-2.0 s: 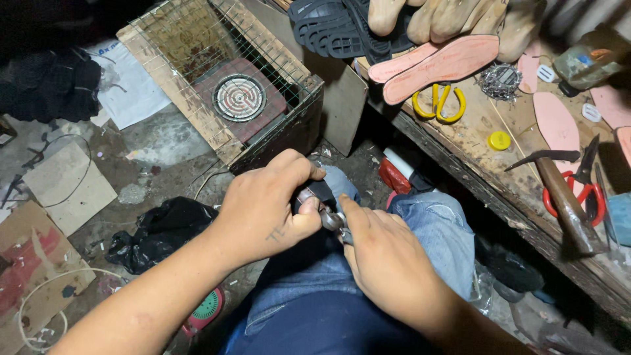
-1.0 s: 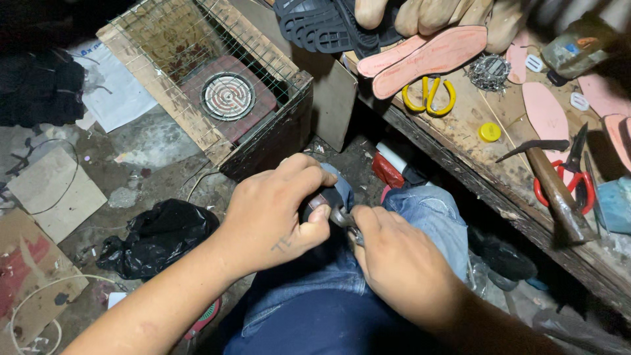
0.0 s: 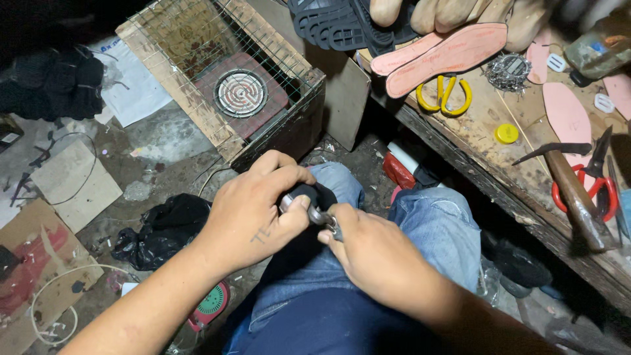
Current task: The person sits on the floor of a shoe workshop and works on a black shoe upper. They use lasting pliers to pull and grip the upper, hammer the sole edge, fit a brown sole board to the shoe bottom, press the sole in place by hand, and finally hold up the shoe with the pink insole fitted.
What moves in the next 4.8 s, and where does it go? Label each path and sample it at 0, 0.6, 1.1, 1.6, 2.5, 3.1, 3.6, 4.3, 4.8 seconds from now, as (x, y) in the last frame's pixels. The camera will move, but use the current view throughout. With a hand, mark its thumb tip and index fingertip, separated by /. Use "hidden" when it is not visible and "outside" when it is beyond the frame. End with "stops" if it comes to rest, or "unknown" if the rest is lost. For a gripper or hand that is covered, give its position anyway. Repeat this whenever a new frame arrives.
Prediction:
black shoe on a wooden last with pink insole: (308, 202) (304, 205) (299, 203) (366, 188) (378, 199) (378, 196) (378, 195) (378, 211) (385, 209)
metal lasting pliers with grey handles: (330, 225) (312, 226) (308, 225) (347, 226) (344, 242) (347, 235) (351, 233) (416, 287) (416, 287)
left hand: (302, 207)/(308, 183) (286, 212)/(293, 186) (285, 208)/(287, 182) (317, 205)/(327, 180) (327, 222)/(334, 194) (330, 216)/(334, 188) (334, 213)/(337, 187) (335, 208)/(336, 200) (342, 205)/(338, 196)
right hand: (326, 239)/(340, 222) (308, 239)/(330, 228) (300, 241)/(318, 229) (347, 250)/(350, 212) (350, 268)/(359, 235) (354, 256)/(359, 239) (353, 250)/(359, 239) (476, 259)/(487, 236) (570, 209)/(599, 204)

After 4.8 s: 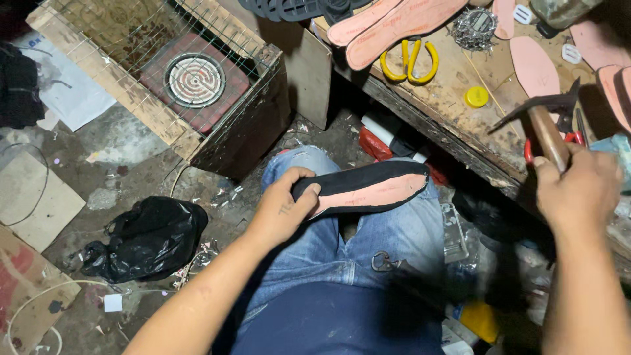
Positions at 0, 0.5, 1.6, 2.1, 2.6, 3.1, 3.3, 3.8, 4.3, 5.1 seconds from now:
black shoe on a wooden last with pink insole: (361, 188) (364, 184) (353, 185) (305, 199) (338, 209) (367, 228) (371, 229) (390, 219) (395, 211) (370, 236)
metal lasting pliers with grey handles: (398, 267) (398, 267) (398, 267) (398, 267) (398, 267) (428, 279) (449, 233) (436, 217) (428, 213) (424, 219)
cobbler's hammer with wooden handle: (547, 134) (449, 198) (392, 180) (535, 126) (536, 139) stops
left hand: (316, 190)/(312, 180) (329, 216)/(320, 171) (326, 211)/(319, 165) (285, 185)/(287, 136) (334, 167)/(342, 140) (394, 200)/(401, 166) (405, 208)/(417, 177) (414, 215)/(425, 182) (415, 208)/(424, 179) (413, 215)/(420, 194)
right hand: (542, 165)/(568, 157) (412, 231)/(410, 213) (389, 204)/(399, 180) (530, 156)/(558, 140) (400, 267)/(406, 234) (404, 282)/(406, 273) (427, 245)/(431, 238) (437, 233)/(438, 224) (430, 225)/(433, 221) (423, 235)/(428, 233)

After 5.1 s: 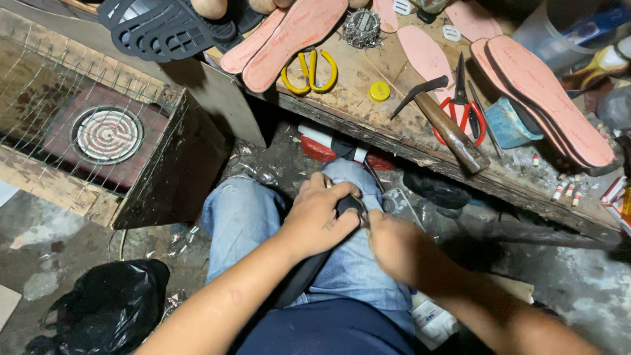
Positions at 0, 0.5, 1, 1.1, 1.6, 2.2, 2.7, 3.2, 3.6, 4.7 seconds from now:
black shoe on a wooden last with pink insole: (320, 247) (320, 246) (304, 254) (301, 255) (295, 259) (290, 254) (286, 237) (300, 221) (312, 212) (279, 212)
metal lasting pliers with grey handles: (364, 217) (342, 250) (325, 265) (319, 266) (315, 274) (311, 266) (311, 279) (349, 285) stops
cobbler's hammer with wooden handle: (439, 118) (439, 118) (439, 118) (439, 118) (439, 118) (439, 118) (439, 118) (432, 111) (446, 116) (374, 191)
left hand: (354, 215)/(356, 193) (326, 251)/(327, 223) (308, 267)/(306, 228) (305, 266)/(304, 234) (301, 267)/(299, 242) (297, 263)/(293, 230) (294, 244)/(287, 215) (317, 253)/(298, 190) (333, 216)/(348, 182) (322, 223)/(315, 175)
right hand: (374, 228)/(379, 225) (355, 256)/(360, 247) (346, 262)/(349, 251) (340, 261)/(342, 255) (331, 270)/(338, 260) (330, 281)/(335, 261) (332, 278)/(331, 258) (422, 171)/(437, 138) (448, 144)/(464, 127) (385, 220)/(397, 204)

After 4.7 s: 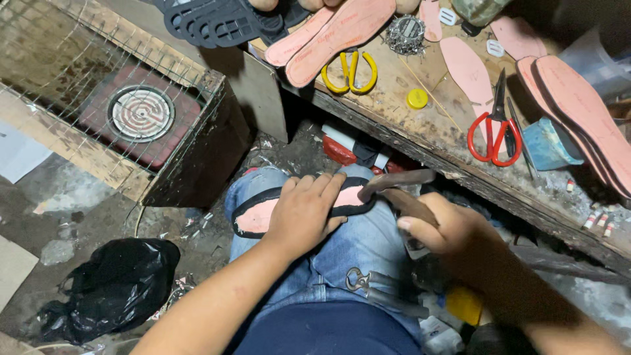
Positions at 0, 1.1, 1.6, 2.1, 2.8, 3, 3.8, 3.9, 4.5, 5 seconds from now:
black shoe on a wooden last with pink insole: (302, 207) (303, 209) (304, 208) (304, 207) (323, 230) (319, 216) (285, 212) (258, 208) (279, 238) (281, 238)
cobbler's hammer with wooden handle: (404, 197) (392, 220) (525, 219) (453, 226) (435, 249) (428, 286) (385, 213) (408, 207) (337, 264) (288, 225)
left hand: (343, 224)/(342, 175) (341, 225)/(340, 183) (341, 231)/(343, 186) (352, 223)/(351, 181) (345, 256)/(345, 216) (339, 239)/(329, 195) (304, 237)/(270, 175) (269, 233)/(247, 169) (228, 164)/(243, 176) (249, 178)/(251, 186)
right hand: (408, 228)/(421, 213) (396, 235)/(407, 232) (440, 255)/(443, 237) (437, 244)/(442, 228) (426, 257)/(426, 229) (420, 266)/(423, 229) (405, 228)/(411, 208) (401, 223)/(407, 205) (332, 234)/(328, 209) (320, 232)/(321, 216)

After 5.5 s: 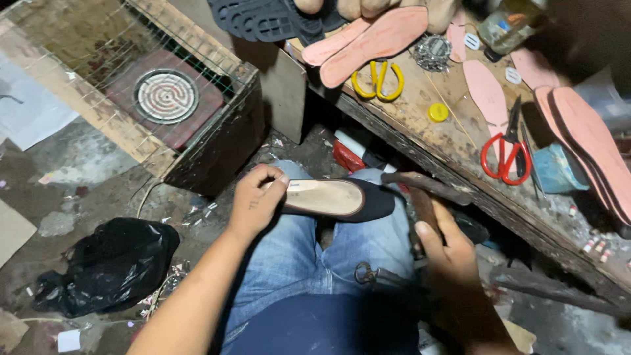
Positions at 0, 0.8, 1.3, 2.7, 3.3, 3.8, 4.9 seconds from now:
cobbler's hammer with wooden handle: (423, 201) (404, 186) (418, 216) (441, 209) (405, 189) (430, 229) (464, 214)
left hand: (291, 179)/(287, 177) (328, 219)/(315, 196) (328, 189)/(305, 173) (331, 207)/(312, 190) (331, 215)/(319, 191) (329, 221)/(314, 197) (319, 231)/(336, 194)
right hand: (420, 227)/(423, 202) (392, 212)/(393, 181) (399, 239)/(399, 222) (419, 231)/(423, 212) (395, 214)/(401, 186) (413, 250)/(416, 226) (442, 238)/(443, 215)

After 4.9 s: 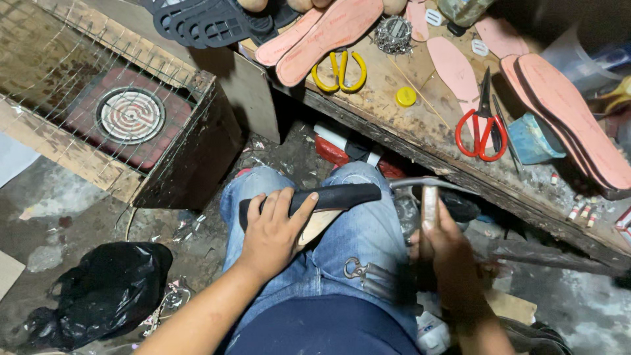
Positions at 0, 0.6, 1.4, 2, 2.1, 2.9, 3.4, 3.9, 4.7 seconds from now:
black shoe on a wooden last with pink insole: (311, 207) (320, 198) (319, 183) (318, 182) (310, 161) (230, 168) (269, 200) (276, 211) (242, 179)
metal lasting pliers with grey handles: (371, 277) (371, 277) (371, 277) (371, 277) (371, 277) (382, 254) (301, 252) (321, 267) (391, 151)
cobbler's hammer with wooden handle: (430, 205) (442, 199) (440, 192) (463, 123) (463, 122) (467, 136) stops
left hand: (304, 232)/(314, 194) (302, 196)/(295, 177) (304, 164)/(301, 154) (327, 202)/(333, 159) (313, 190)/(308, 143) (217, 139)/(219, 114) (241, 211)/(289, 167) (301, 230)/(298, 188) (246, 167)/(242, 145)
right hand: (427, 224)/(427, 199) (431, 221)/(440, 189) (428, 216)/(428, 188) (459, 148)/(469, 125) (460, 143)/(470, 121) (366, 268)/(366, 247) (312, 253)/(289, 239) (307, 256)/(303, 263) (378, 143)/(383, 148)

